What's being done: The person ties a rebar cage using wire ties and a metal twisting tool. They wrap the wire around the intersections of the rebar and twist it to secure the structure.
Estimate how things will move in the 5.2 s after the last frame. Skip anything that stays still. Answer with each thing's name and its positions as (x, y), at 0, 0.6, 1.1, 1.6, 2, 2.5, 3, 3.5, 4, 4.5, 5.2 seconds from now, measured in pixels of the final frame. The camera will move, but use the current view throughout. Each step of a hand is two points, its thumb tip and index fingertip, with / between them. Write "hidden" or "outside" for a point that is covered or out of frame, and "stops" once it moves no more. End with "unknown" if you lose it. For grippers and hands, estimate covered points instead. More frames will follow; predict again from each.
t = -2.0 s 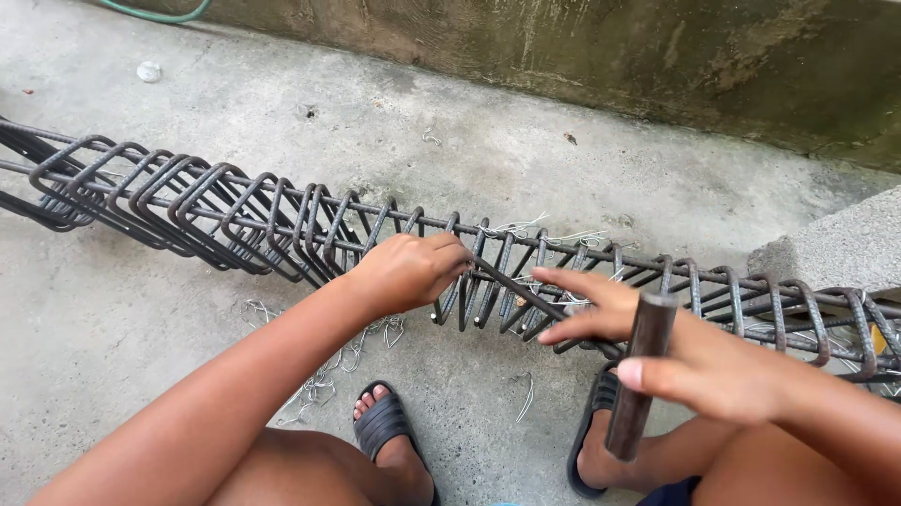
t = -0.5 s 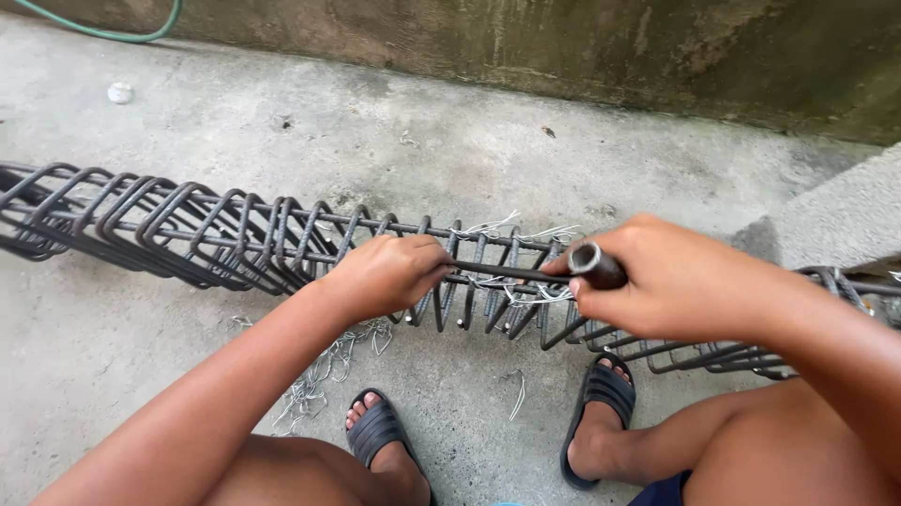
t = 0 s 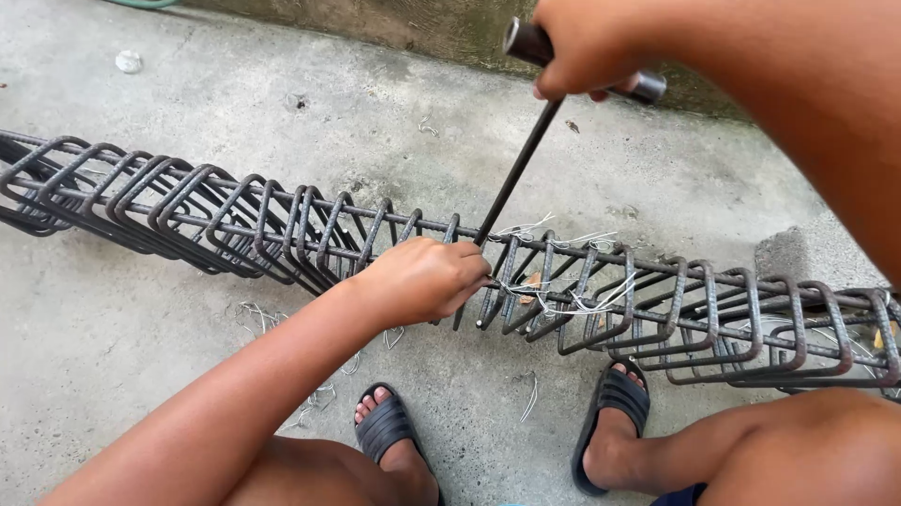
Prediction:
T-handled metal twisting tool: (532, 143) (429, 131) (256, 244) (276, 330) (391, 369) (463, 404) (504, 377) (494, 360) (486, 354) (474, 404) (498, 376)
silver wire tie: (496, 284) (505, 280) (504, 283) (502, 287) (474, 281) (456, 270) (476, 283) (473, 291) (480, 296) (479, 278) (492, 281)
left hand: (479, 279)/(472, 275) (488, 267)/(477, 276) (494, 269)/(476, 276) (489, 283)/(482, 288) (499, 319)/(500, 320) (439, 275)/(446, 262) (473, 289)/(463, 276) (464, 292)/(451, 280) (466, 299)/(454, 285) (444, 279)/(448, 244) (436, 298)/(442, 235)
right hand: (555, 93)/(562, 70) (368, 78)/(379, 65) (221, 272)/(207, 238) (229, 373)/(217, 327) (324, 494)/(289, 465) outside (556, 475)/(520, 445) (548, 430)/(521, 409) (517, 406)/(503, 394) outside/(486, 497) (495, 405)/(498, 346)

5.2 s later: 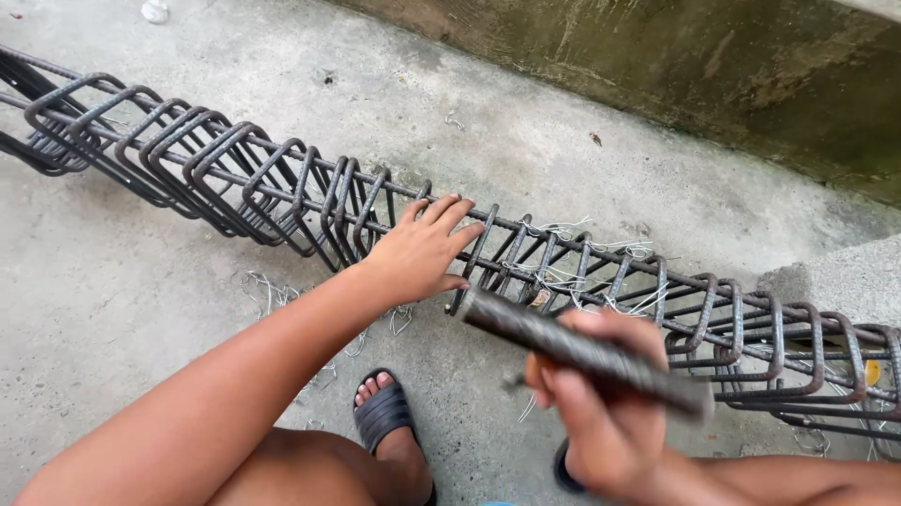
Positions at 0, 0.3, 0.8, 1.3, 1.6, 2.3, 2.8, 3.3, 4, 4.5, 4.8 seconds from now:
T-handled metal twisting tool: (563, 358) (630, 373) (796, 412) (696, 221) (622, 224) (671, 266) (670, 290) (676, 294) (655, 286) (652, 286) (660, 276)
silver wire tie: (510, 268) (510, 268) (510, 268) (510, 268) (510, 268) (510, 268) (510, 268) (510, 268) (510, 268) (510, 268) (529, 275)
left hand: (461, 285)/(476, 222) (472, 294)/(493, 220) (480, 300)/(522, 228) (481, 296)/(516, 239) (491, 298)/(516, 238) (477, 298)/(510, 240) (474, 296)/(511, 238) (475, 296)/(511, 237) (479, 299)/(513, 238) (520, 277)/(507, 258) (532, 269)/(512, 257)
right hand: (557, 387)/(566, 329) (609, 393)/(608, 378) (779, 435)/(778, 432) (667, 218)/(657, 196) (603, 214)/(591, 207) (667, 280)/(670, 276) (646, 309)/(667, 296) (639, 306)/(677, 300) (618, 289)/(649, 291) (620, 280)/(638, 291) (632, 271)/(649, 288)

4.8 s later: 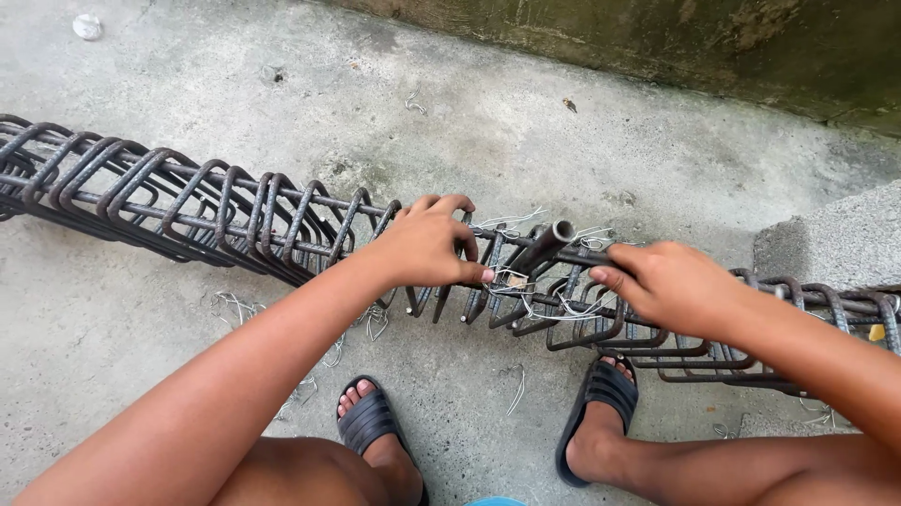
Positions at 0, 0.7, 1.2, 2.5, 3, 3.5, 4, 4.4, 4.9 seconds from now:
T-handled metal twisting tool: (633, 270) (649, 277) (632, 283) (622, 269) (644, 277) (610, 333) (594, 328) (566, 322) (576, 313)
silver wire tie: (494, 281) (493, 276) (496, 280) (497, 279) (475, 287) stops
rectangular rebar stirrup: hidden hidden hidden hidden hidden (462, 266) (462, 256) (461, 258) (431, 265)
left hand: (493, 277)/(474, 263) (493, 266)/(478, 261) (495, 265)/(483, 260) (494, 269)/(480, 260) (467, 246)/(468, 235) (438, 287)/(482, 218) (453, 294)/(470, 216) (448, 272)/(468, 231) (448, 257)/(445, 246)
right hand: (603, 268)/(625, 283) (611, 276)/(631, 289) (595, 278)/(618, 291) (588, 260)/(606, 288) (600, 282)/(622, 289) (536, 366)/(548, 332) (530, 360)/(539, 336) (518, 346)/(510, 328) (523, 343)/(532, 328)

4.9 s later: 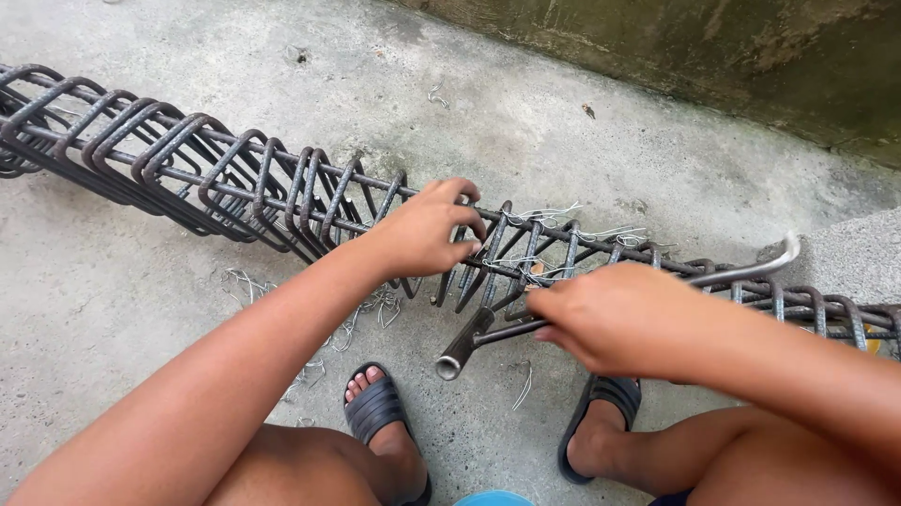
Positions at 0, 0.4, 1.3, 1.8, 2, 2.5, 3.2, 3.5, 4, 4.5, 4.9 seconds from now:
T-handled metal twisting tool: (605, 304) (621, 177) (625, 163) (646, 166) (673, 161) (777, 183) (826, 229) (825, 228) (813, 225) (796, 219) (776, 215)
left hand: (476, 246)/(473, 236) (494, 226)/(479, 247) (503, 239)/(488, 243) (510, 237)/(490, 238) (503, 240)/(480, 239) (452, 181)/(426, 197) (452, 224)/(427, 245) (448, 227)/(425, 245) (424, 199)/(389, 215) (410, 219)/(380, 240) (421, 218)/(392, 234)
right hand: (552, 330)/(559, 317) (601, 175)/(597, 178) (598, 159)/(593, 174) (628, 162)/(623, 176) (653, 158)/(645, 171) (752, 187)/(761, 183) (808, 228)/(815, 231) (805, 227)/(813, 231) (792, 224)/(801, 228) (776, 219)/(784, 220) (754, 216)/(757, 219)

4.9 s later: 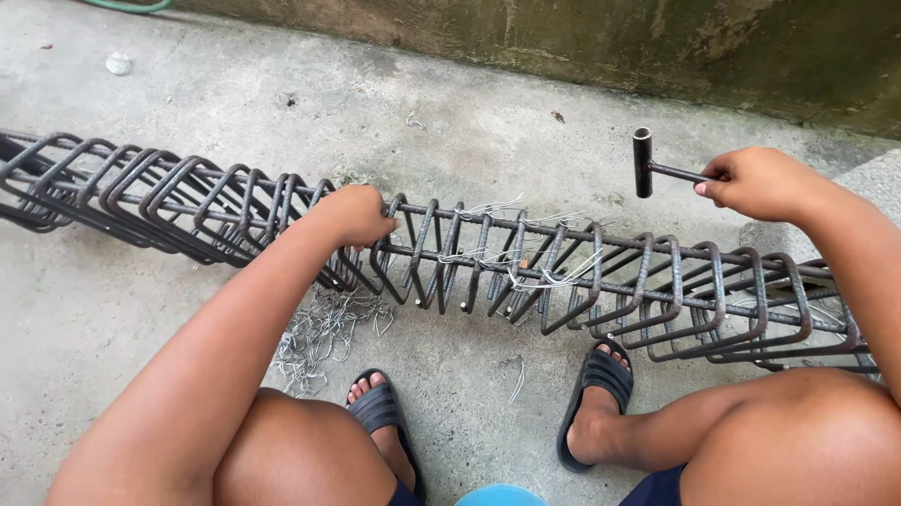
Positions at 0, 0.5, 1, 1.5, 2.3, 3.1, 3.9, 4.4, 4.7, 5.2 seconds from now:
T-handled metal twisting tool: (724, 184) (731, 190) (731, 216) (731, 222) (728, 221) (728, 222) (735, 221) (737, 223) stops
rectangular rebar stirrup: (383, 239) (389, 240) (386, 241) (391, 241) (395, 248) (400, 249) (395, 252) (401, 268) (401, 268) (399, 246)
left hand: (391, 222)/(367, 239) (397, 222)/(378, 230) (395, 217)/(374, 232) (395, 224)/(372, 238) (403, 222)/(384, 231) (406, 226)/(388, 240) (414, 214)/(402, 228) (432, 236)/(416, 242) (429, 237)/(414, 243) (414, 216)/(386, 228)
right hand: (702, 187)/(709, 190) (701, 195)/(707, 195) (713, 220)/(718, 220) (720, 225)/(726, 225) (719, 225)/(728, 232) (712, 225)/(721, 226) (720, 227)/(730, 229) stops

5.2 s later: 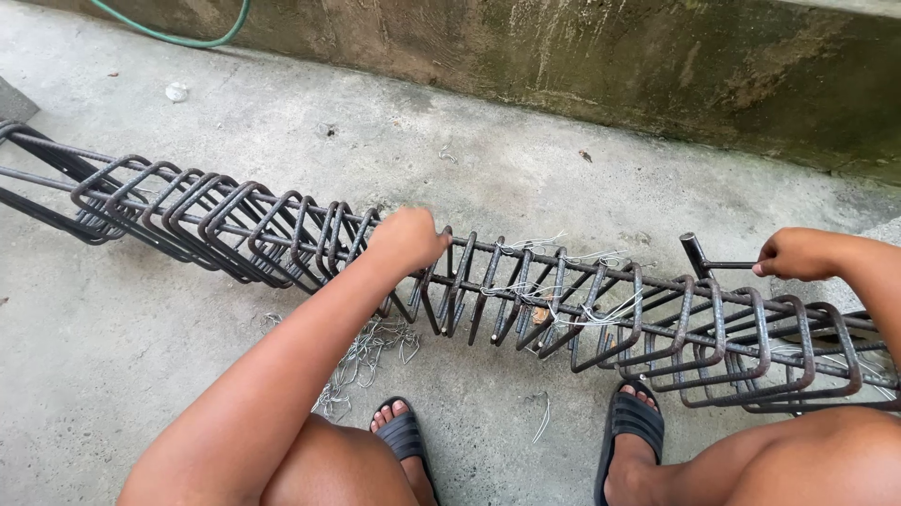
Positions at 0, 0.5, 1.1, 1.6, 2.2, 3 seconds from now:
left hand: (447, 240)/(420, 251) (428, 255)/(420, 258) stops

